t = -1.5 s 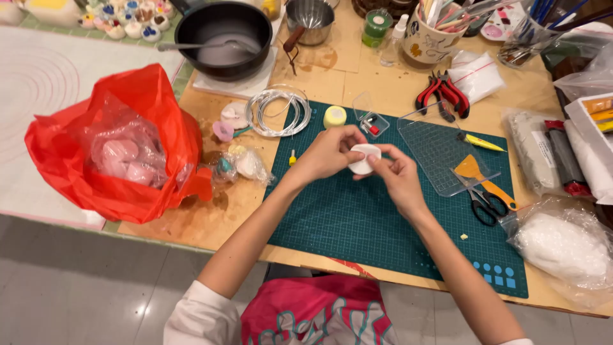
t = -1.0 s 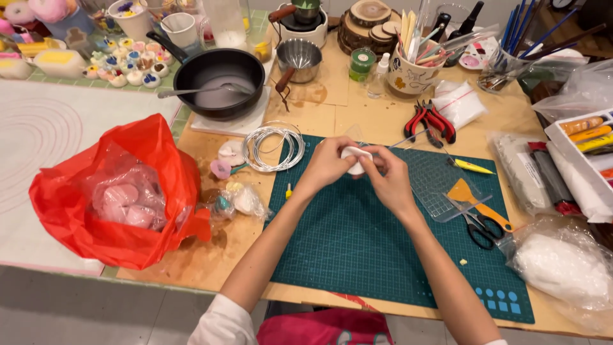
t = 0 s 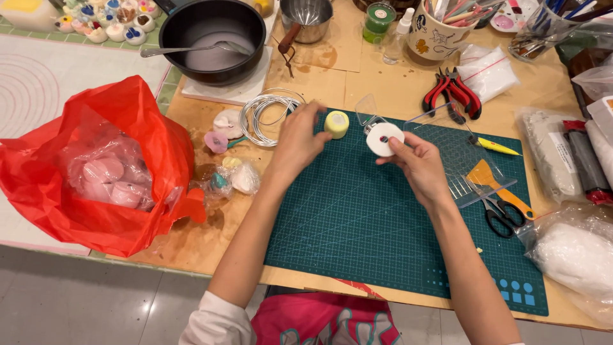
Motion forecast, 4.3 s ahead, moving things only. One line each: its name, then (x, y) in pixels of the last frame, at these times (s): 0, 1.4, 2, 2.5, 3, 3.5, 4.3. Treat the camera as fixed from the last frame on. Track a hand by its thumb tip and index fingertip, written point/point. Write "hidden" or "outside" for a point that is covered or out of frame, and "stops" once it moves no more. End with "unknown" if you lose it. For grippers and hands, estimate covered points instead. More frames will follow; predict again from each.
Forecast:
white clay disc with a center hole: (385, 139) (362, 173) stops
short pale yellow cylinder: (336, 124) (353, 185) stops
left hand: (331, 137)/(323, 111) (357, 167)/(345, 175) (356, 167)/(343, 171) (354, 170)/(349, 168) (356, 169)/(344, 176) (358, 169)/(342, 180) (354, 173)/(342, 179)
right hand: (393, 139)/(381, 134) (368, 165)/(367, 166) (368, 168)/(368, 164) (369, 172)/(361, 157) (370, 168)/(370, 174) (366, 171)/(370, 174) (368, 178)/(363, 171)

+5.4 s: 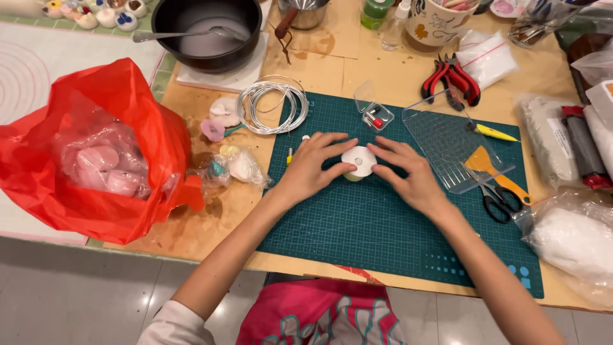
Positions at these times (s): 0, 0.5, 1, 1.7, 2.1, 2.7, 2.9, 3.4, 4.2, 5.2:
white clay disc with a center hole: (359, 161) (365, 159) (365, 160) (366, 159) (366, 159) (387, 117) (414, 85) (400, 103) (397, 111) (407, 112)
short pale yellow cylinder: (353, 176) (359, 175) hidden hidden hidden (384, 138) (402, 100) (398, 125) (393, 131) (407, 132)
left hand: (353, 170)/(356, 142) (359, 173)/(357, 148) (359, 175)/(356, 150) (361, 176)/(357, 148) (364, 178)/(358, 148) (379, 140)/(376, 99) (399, 101)/(400, 70) (388, 126)/(395, 110) (382, 129)/(385, 111) (389, 133)/(393, 121)
right hand: (375, 171)/(371, 148) (367, 178)/(367, 146) (364, 182)/(366, 149) (367, 178)/(366, 147) (369, 181)/(367, 146) (398, 131)/(385, 112) (430, 100)/(397, 78) (426, 108)/(380, 94) (419, 119)/(384, 103) (436, 120)/(395, 102)

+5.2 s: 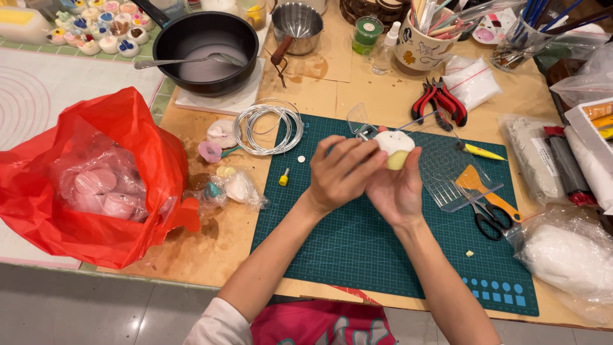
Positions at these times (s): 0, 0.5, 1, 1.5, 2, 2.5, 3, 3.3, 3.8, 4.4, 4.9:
white clay disc with a center hole: (395, 141) (387, 143) (385, 143) (381, 143) (370, 139) (368, 143) (372, 145) (369, 144) (370, 147) (384, 147) (380, 147)
short pale yellow cylinder: (396, 159) (386, 162) (384, 163) (382, 163) (376, 155) (367, 156) (371, 159) (367, 159) (367, 160) (378, 162) (368, 157)
left hand: (379, 161)/(382, 151) (384, 156)/(371, 114) (381, 165)/(379, 121) (375, 162)/(378, 124) (363, 159)/(370, 125) (361, 162)/(376, 136) (370, 168)/(378, 138) (368, 169)/(375, 136) (369, 170)/(377, 138) (376, 155)/(378, 127) (387, 162)/(380, 139)
right hand: (422, 148)/(383, 130) (414, 149)/(373, 130) (405, 155)/(376, 129) (405, 148)/(377, 134) (385, 151)/(386, 125) (379, 152)/(380, 139) (384, 155)/(389, 148) (379, 157)/(382, 147) (377, 161)/(379, 149) (411, 144)/(373, 132) (405, 142)/(367, 132)

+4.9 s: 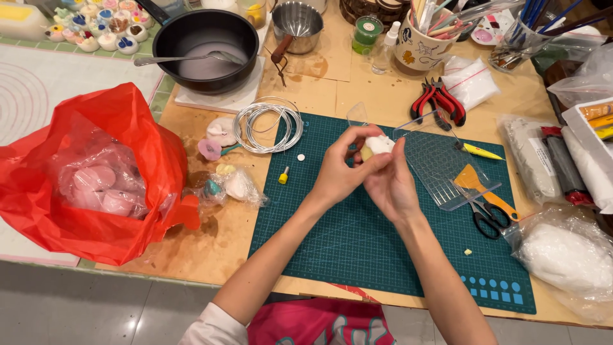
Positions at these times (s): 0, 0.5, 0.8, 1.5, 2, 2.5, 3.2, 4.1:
short pale yellow cylinder: (368, 153) (379, 158) (369, 155) hidden hidden hidden hidden (373, 161)
left hand: (387, 159)/(380, 135) (374, 147)/(367, 126) (384, 157)/(371, 135) (365, 151)/(369, 145) (365, 151)/(371, 145) (364, 151)/(372, 152) (368, 153)/(374, 158) (365, 146)/(364, 152)
right hand: (405, 139)/(367, 128) (408, 140)/(377, 125) (401, 141)/(374, 129) (393, 148)/(395, 125) (380, 150)/(399, 126) (393, 148)/(390, 124) (391, 149)/(389, 126) (389, 149)/(383, 125)

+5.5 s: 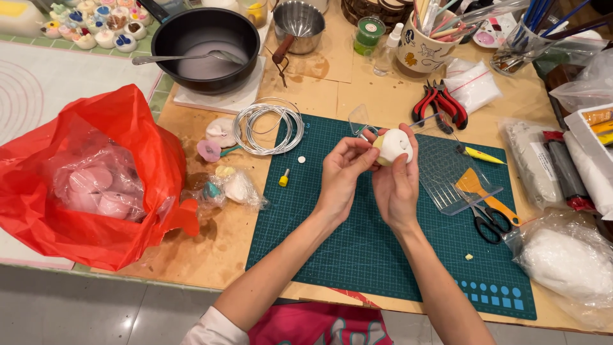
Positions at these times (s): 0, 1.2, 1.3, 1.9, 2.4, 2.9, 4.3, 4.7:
white clay disc with a center hole: (397, 145) (391, 146) (392, 145) (385, 148) (381, 138) (386, 139) (389, 145) (391, 143)
short pale yellow cylinder: (381, 151) (384, 163) (385, 163) (380, 164) (378, 154) (382, 154) (388, 158) (391, 157)
left hand: (374, 151)/(372, 146) (376, 150)/(370, 147) (377, 150)/(371, 148) (371, 146)/(366, 151) (372, 143)/(366, 130) (380, 155)/(376, 136) (386, 168)/(382, 149) (386, 167)/(384, 150)
right hand: (405, 155)/(401, 123) (411, 151)/(387, 125) (412, 151)/(387, 125) (406, 150)/(380, 126) (413, 146)/(379, 124) (405, 146)/(378, 129) (411, 150)/(380, 134) (415, 149)/(386, 130)

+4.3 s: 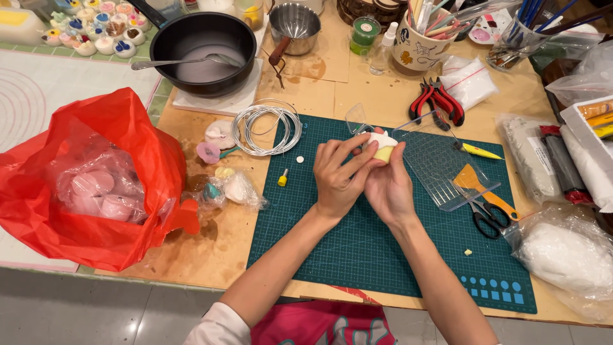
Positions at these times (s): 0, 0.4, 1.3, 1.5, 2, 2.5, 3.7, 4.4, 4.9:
white clay disc with a center hole: (383, 140) (385, 138) (379, 133) (379, 133) (379, 134) (385, 131) (386, 132) (377, 136) (365, 131)
short pale yellow cylinder: (382, 153) (385, 152) (377, 147) (381, 147) (382, 146) (383, 146) (384, 148) (374, 154) (365, 148)
left hand: (380, 163)/(375, 144) (380, 162)/(377, 145) (372, 154)/(367, 122) (372, 155)/(378, 136) (372, 155)/(380, 136) (371, 153)/(379, 131) (359, 142)/(354, 113) (366, 152)/(374, 123) (354, 132)/(364, 117)
right hand: (405, 144)/(374, 130) (409, 144)/(380, 126) (385, 151)/(384, 120) (386, 151)/(383, 119) (384, 150)/(383, 118) (379, 149)/(393, 117) (368, 153)/(410, 117) (400, 144)/(367, 126) (367, 153)/(377, 117)

